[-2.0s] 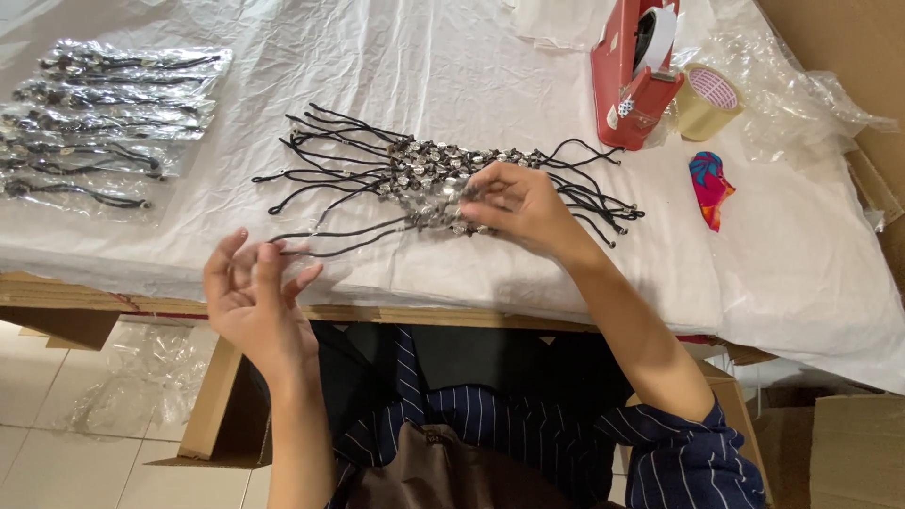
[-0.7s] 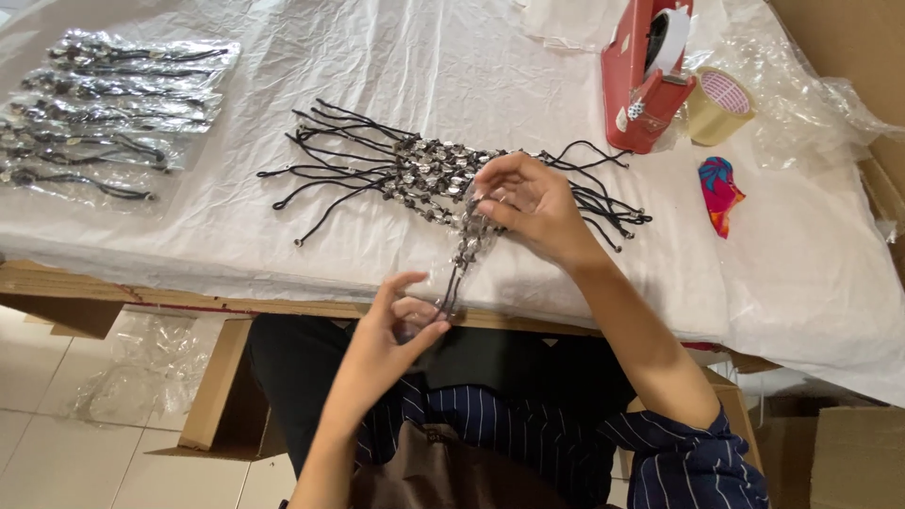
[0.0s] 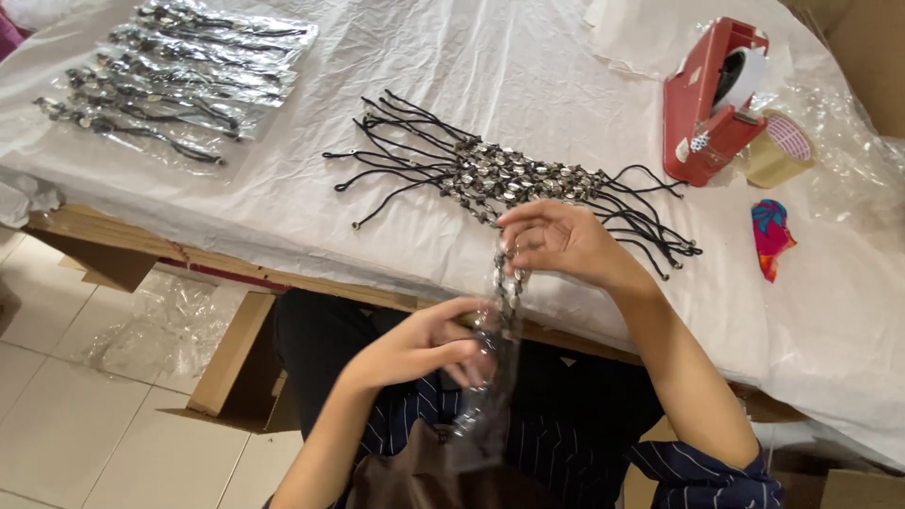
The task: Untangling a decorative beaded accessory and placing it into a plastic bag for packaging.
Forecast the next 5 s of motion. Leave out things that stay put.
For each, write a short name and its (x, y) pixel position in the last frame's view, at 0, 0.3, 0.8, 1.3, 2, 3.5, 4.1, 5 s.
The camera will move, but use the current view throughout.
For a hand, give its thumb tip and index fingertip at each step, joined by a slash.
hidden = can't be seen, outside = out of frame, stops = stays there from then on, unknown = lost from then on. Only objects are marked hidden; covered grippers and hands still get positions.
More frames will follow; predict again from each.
beaded necklace in clear sleeve: (495, 346) (470, 343) (199, 11) (221, 20) (246, 17) (307, 10) stops
left hand: (472, 344)/(494, 308) (494, 300)/(501, 256) (155, 0)/(111, 6) (196, 31)/(126, 11) (230, 31)/outside (545, 165)/(536, 130) (525, 149)/(524, 126) (456, 147)/(461, 138)
right hand: (514, 266)/(501, 221) (520, 238)/(505, 208) (503, 235)/(499, 217) (508, 238)/(504, 220) (511, 238)/(507, 221) (542, 198)/(543, 167) (571, 184)/(582, 152) (579, 181)/(583, 167)

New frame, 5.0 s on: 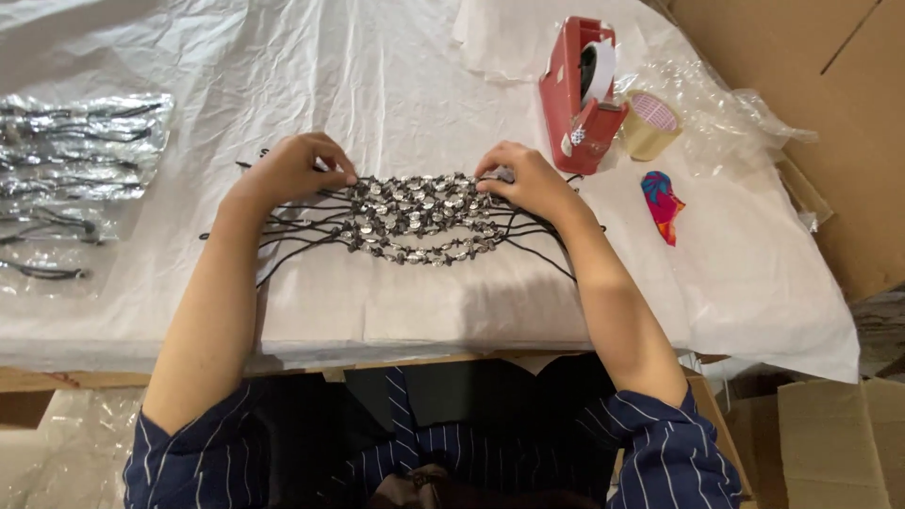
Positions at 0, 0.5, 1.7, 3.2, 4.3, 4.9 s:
black cord necklace with silver beads: (417, 181) (416, 152) (360, 151) (400, 162) (439, 191) (438, 190)
left hand: (349, 187)/(352, 177) (347, 152)/(344, 141) (189, 85)/(200, 76) (329, 110)/(324, 96) (437, 184)/(439, 172) (440, 183)/(440, 173)
right hand: (478, 192)/(478, 178) (486, 152)/(481, 150) (501, 152)/(497, 147) (482, 136)/(481, 124) (441, 180)/(444, 168) (440, 185)/(444, 173)

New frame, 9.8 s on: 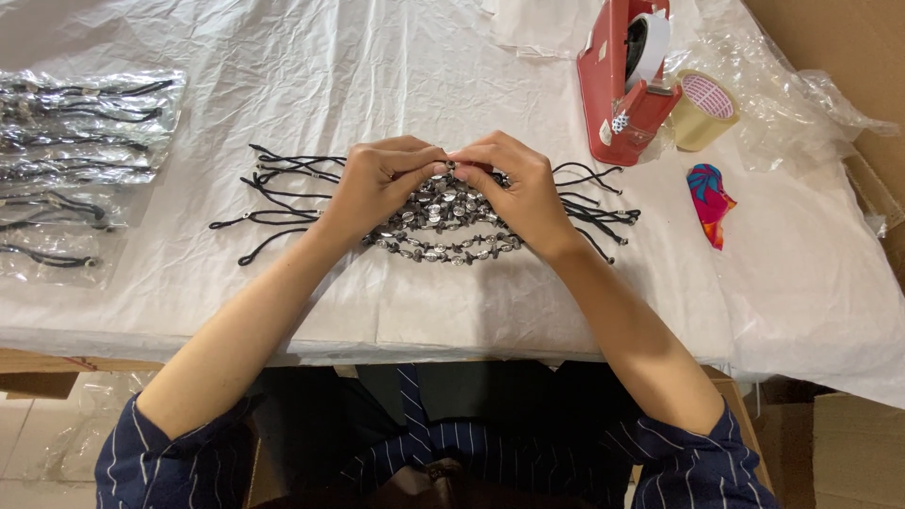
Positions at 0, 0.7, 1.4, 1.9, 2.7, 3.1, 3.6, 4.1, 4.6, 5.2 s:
black cord necklace with silver beads: (445, 185) (450, 184) (450, 182) (452, 183) (445, 160) (427, 146) (491, 161) (484, 131) (424, 149) (469, 161)
left hand: (446, 167)/(451, 156) (449, 168)/(450, 159) (448, 163)/(444, 155) (454, 170)/(452, 162) (431, 166)/(428, 157) (410, 124)/(407, 122) (445, 194)/(448, 178) (427, 149)/(432, 133) (407, 129)/(410, 113) (452, 176)/(464, 160)
right hand: (453, 167)/(448, 158) (448, 169)/(450, 153) (452, 165)/(452, 155) (461, 163)/(459, 160) (524, 122)/(521, 123) (574, 98)/(575, 94) (657, 76)/(643, 88) (652, 82)/(645, 85) (523, 126)/(527, 109) (453, 172)/(444, 160)

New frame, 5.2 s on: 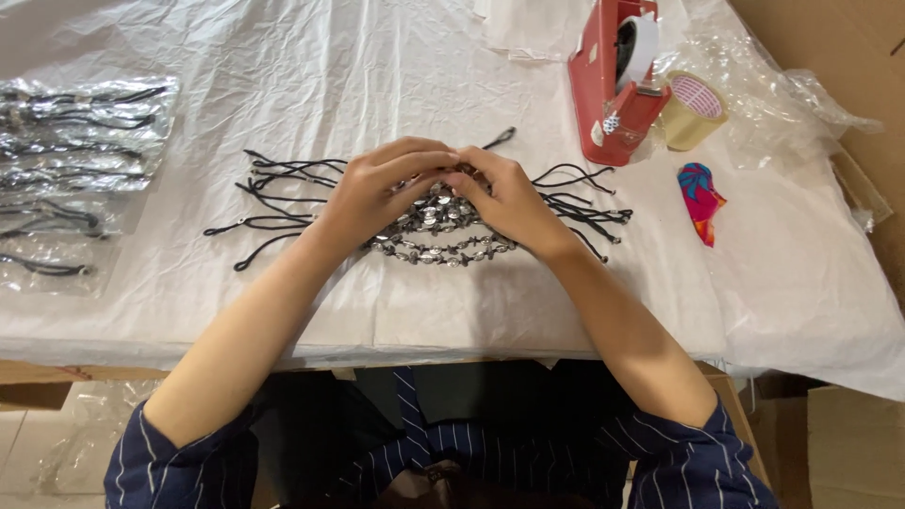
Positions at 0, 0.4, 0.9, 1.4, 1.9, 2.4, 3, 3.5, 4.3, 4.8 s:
black cord necklace with silver beads: (461, 164) (627, 125) (714, 178) (697, 175) (728, 152) (785, 159) (545, 211) (541, 172) (541, 152) (544, 154)
clear plastic sleeve: hidden hidden hidden hidden (783, 97) (807, 92) (550, 123) (486, 113) (472, 125) (485, 126)
left hand: (444, 178)/(456, 163) (432, 159)/(443, 140) (422, 165)/(433, 162) (419, 166)/(424, 161) (417, 166)/(424, 162) (424, 167)/(434, 163) (473, 120)/(508, 112) (432, 96)/(451, 94) (386, 88)/(405, 92) (452, 155)/(420, 127)
right hand: (446, 175)/(437, 163) (690, 72)/(671, 72) (746, 143)/(750, 132) (699, 156)/(717, 158) (777, 118)/(768, 114) (865, 118)/(885, 74) (549, 143)/(555, 121) (523, 127)/(510, 99) (539, 127)/(523, 123) (579, 143)/(537, 106)

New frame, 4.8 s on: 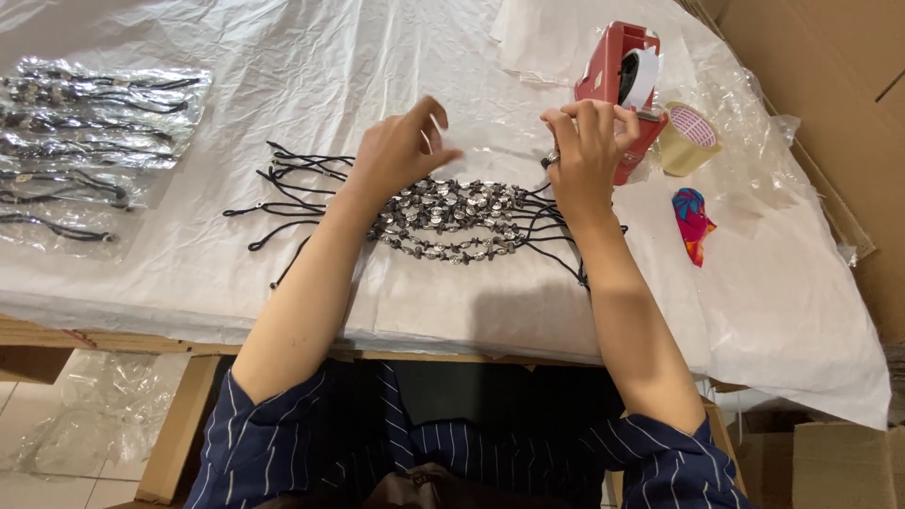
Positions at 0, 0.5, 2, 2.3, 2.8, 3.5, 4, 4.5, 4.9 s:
black cord necklace with silver beads: (550, 167) (567, 156) (517, 184) (523, 167) (530, 163) (519, 165) (518, 157) (512, 165) (508, 170)
clear plastic sleeve: (498, 137) (513, 132) (459, 95) (458, 82) (445, 100) (390, 108) (393, 116) (385, 118) (388, 122)
left hand: (465, 161)/(437, 133) (446, 160)/(488, 116) (462, 127)/(444, 78) (451, 121)/(447, 84) (476, 145)/(475, 142) (471, 141)/(465, 135) (479, 158)/(475, 146) (475, 153)/(473, 141) (481, 163)/(481, 148)
right hand: (584, 160)/(547, 122) (594, 145)/(565, 110) (501, 162)/(480, 130) (496, 136)/(479, 133) (511, 133)/(493, 130) (505, 150)/(507, 137) (495, 143)/(496, 137) (488, 149)/(486, 144) (484, 151)/(481, 152)

